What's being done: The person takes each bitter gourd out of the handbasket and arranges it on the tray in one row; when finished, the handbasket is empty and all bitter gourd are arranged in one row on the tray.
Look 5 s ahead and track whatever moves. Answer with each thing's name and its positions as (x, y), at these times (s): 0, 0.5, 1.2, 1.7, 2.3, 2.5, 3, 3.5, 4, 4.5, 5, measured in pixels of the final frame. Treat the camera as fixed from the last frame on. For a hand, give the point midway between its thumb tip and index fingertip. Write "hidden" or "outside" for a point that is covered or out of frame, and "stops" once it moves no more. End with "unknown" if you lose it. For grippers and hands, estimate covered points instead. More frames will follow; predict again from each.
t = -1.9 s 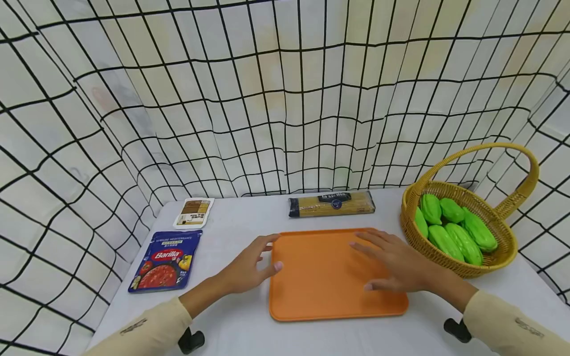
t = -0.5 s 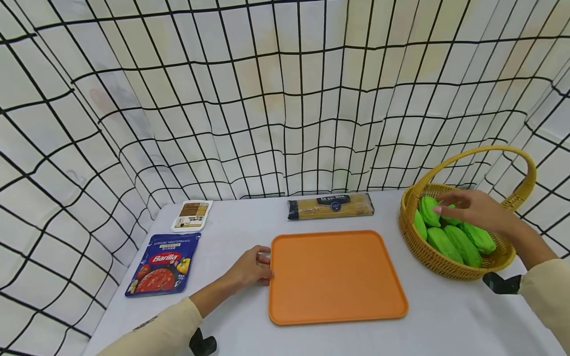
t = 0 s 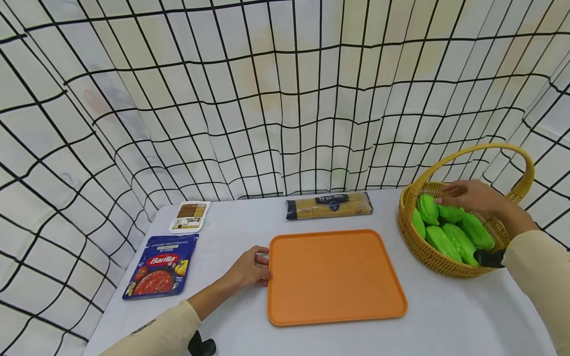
green bitter gourd: (451, 213) (451, 213) (449, 211) (449, 205) (450, 203) (449, 202) (450, 211) (447, 220) (438, 229) (415, 239) (395, 242)
right hand: (426, 195) (436, 196) (433, 203) (438, 199) (436, 195) (435, 194) (434, 196) (429, 204) (420, 214) (398, 224) (379, 225)

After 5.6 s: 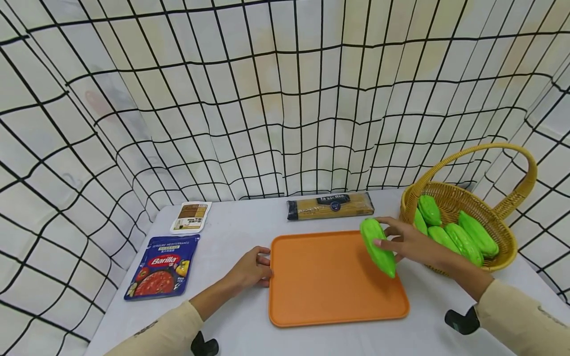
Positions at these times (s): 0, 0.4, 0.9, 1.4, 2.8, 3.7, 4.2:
green bitter gourd: (378, 247) (363, 252) (347, 253) (332, 254) (292, 254) (283, 254) (284, 253)
right hand: (360, 230) (345, 236) (330, 236) (315, 239) (280, 241) (274, 241) (275, 241)

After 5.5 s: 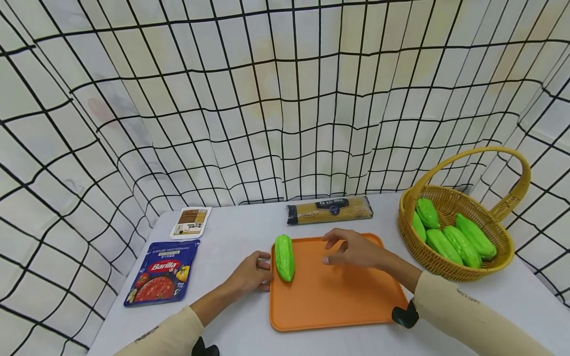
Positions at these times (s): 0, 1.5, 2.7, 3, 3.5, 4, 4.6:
right hand: (312, 249) (416, 197) (410, 198) (409, 202) (410, 204) (413, 202) (412, 195)

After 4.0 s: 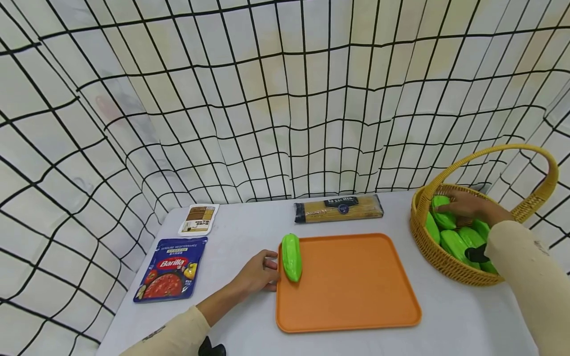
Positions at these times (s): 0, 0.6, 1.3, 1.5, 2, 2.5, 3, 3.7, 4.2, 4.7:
green bitter gourd: (444, 212) (445, 208) (449, 207) (450, 210) (453, 218) (451, 228) (450, 234) (422, 254) (400, 262) (378, 265)
right hand: (426, 201) (426, 195) (429, 192) (430, 194) (434, 200) (432, 213) (431, 219) (399, 237) (378, 244) (356, 248)

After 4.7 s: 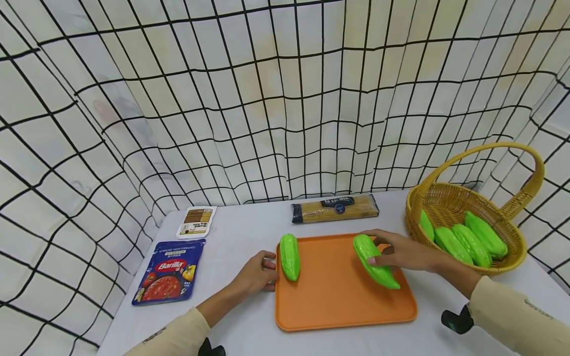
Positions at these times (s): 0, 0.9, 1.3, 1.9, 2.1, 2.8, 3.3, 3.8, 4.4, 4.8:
green bitter gourd: (374, 262) (337, 256) (327, 254) (316, 253) (311, 254) (305, 255) stops
right hand: (352, 246) (318, 240) (309, 240) (302, 237) (301, 239) (294, 240) stops

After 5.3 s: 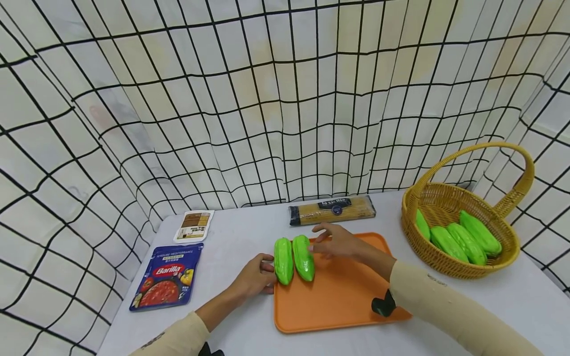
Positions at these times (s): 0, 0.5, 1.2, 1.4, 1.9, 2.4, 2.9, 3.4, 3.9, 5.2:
right hand: (300, 238) (318, 243) (367, 240) (382, 238) (415, 218) (411, 206) (408, 204) (404, 202) (399, 211) (406, 199)

